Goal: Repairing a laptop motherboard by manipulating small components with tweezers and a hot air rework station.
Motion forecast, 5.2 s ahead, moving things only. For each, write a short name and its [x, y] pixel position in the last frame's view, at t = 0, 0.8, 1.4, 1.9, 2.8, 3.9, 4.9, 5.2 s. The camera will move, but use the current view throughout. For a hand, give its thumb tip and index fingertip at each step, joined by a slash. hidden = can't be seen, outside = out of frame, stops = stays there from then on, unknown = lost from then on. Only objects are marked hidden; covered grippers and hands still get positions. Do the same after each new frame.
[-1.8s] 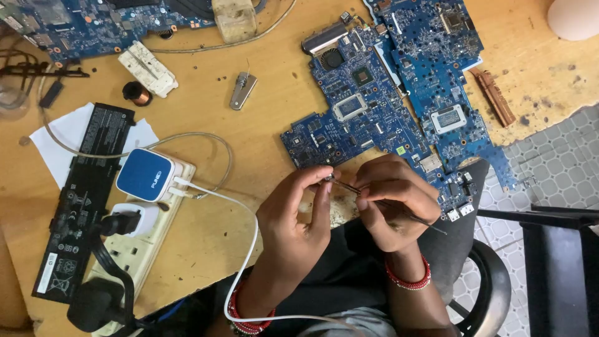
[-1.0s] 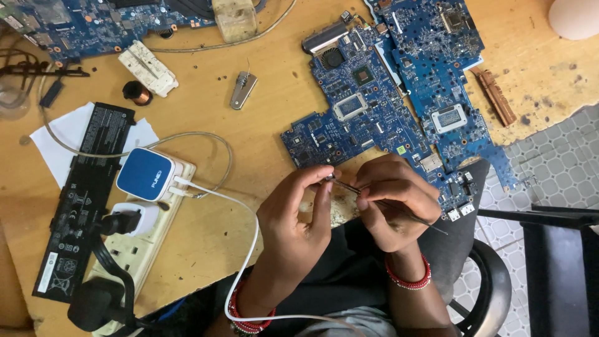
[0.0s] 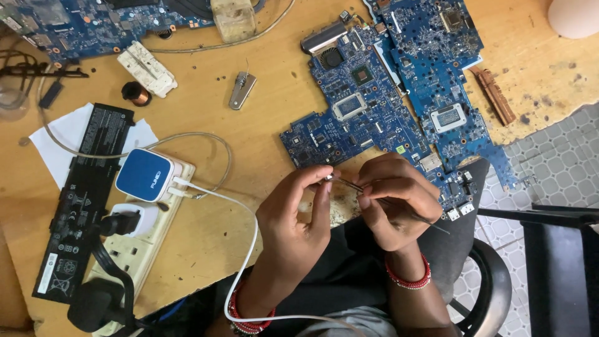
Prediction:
black tweezers: [390, 205] [389, 204] [389, 204] [398, 204] [396, 204] [399, 203] [391, 190] [384, 190]
tiny black and silver chip: [329, 177] [329, 177] [329, 177] [336, 180] [337, 181] [331, 176] [337, 180] [342, 183]
left hand: [326, 181]/[329, 170] [327, 183]/[328, 171] [328, 183]/[329, 169] [329, 184]/[336, 176] [332, 184]/[335, 180] [326, 183]/[326, 181] [334, 184]/[334, 182] [338, 182]/[336, 184]
right hand: [362, 194]/[364, 195] [362, 195]/[363, 196] [361, 194]/[363, 195] [375, 195]/[378, 195] [363, 198]/[366, 196] [369, 197]/[372, 194] [373, 187]/[361, 175] [352, 187]/[351, 178]

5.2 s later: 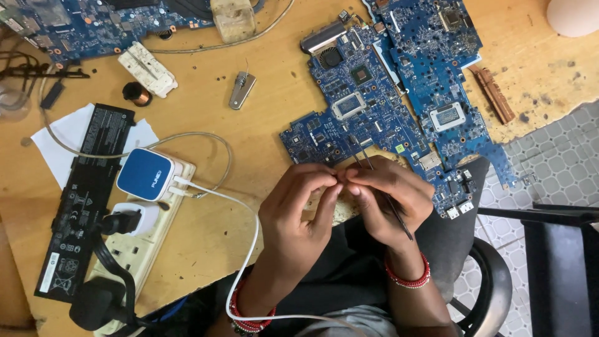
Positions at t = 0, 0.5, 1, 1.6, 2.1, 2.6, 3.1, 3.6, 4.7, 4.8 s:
left hand: [338, 181]/[335, 183] [342, 183]/[335, 179] [346, 185]/[344, 178] [349, 187]/[347, 181] [348, 182]/[350, 173] stops

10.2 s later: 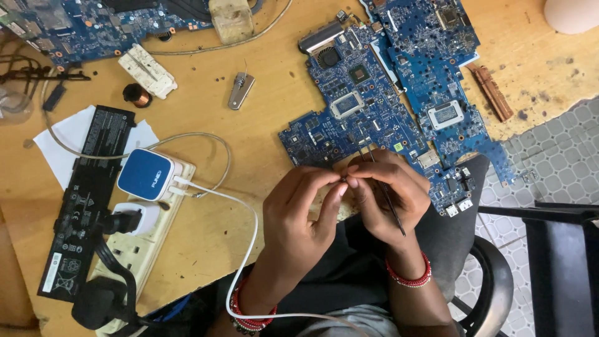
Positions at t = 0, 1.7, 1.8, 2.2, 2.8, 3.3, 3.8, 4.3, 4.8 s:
left hand: [344, 180]/[344, 172] [332, 180]/[339, 170] [329, 179]/[339, 168] [332, 178]/[341, 173] [322, 176]/[337, 163] [334, 179]/[336, 178] [343, 178]/[342, 162] [338, 176]/[342, 169] [336, 177]/[342, 176]

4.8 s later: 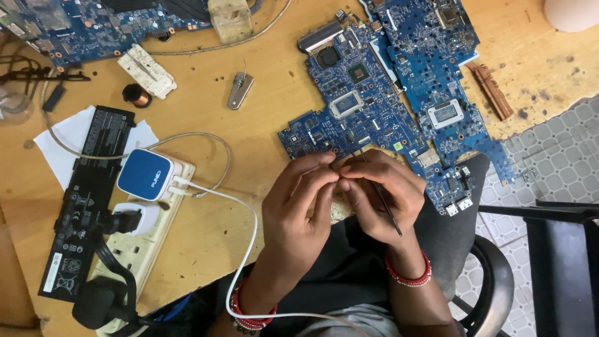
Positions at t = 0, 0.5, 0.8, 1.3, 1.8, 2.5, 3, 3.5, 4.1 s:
right hand: [337, 177]/[338, 173] [338, 177]/[339, 171] [338, 177]/[341, 170] [339, 177]/[342, 171] [342, 175]/[342, 170] [340, 176]/[346, 171] stops

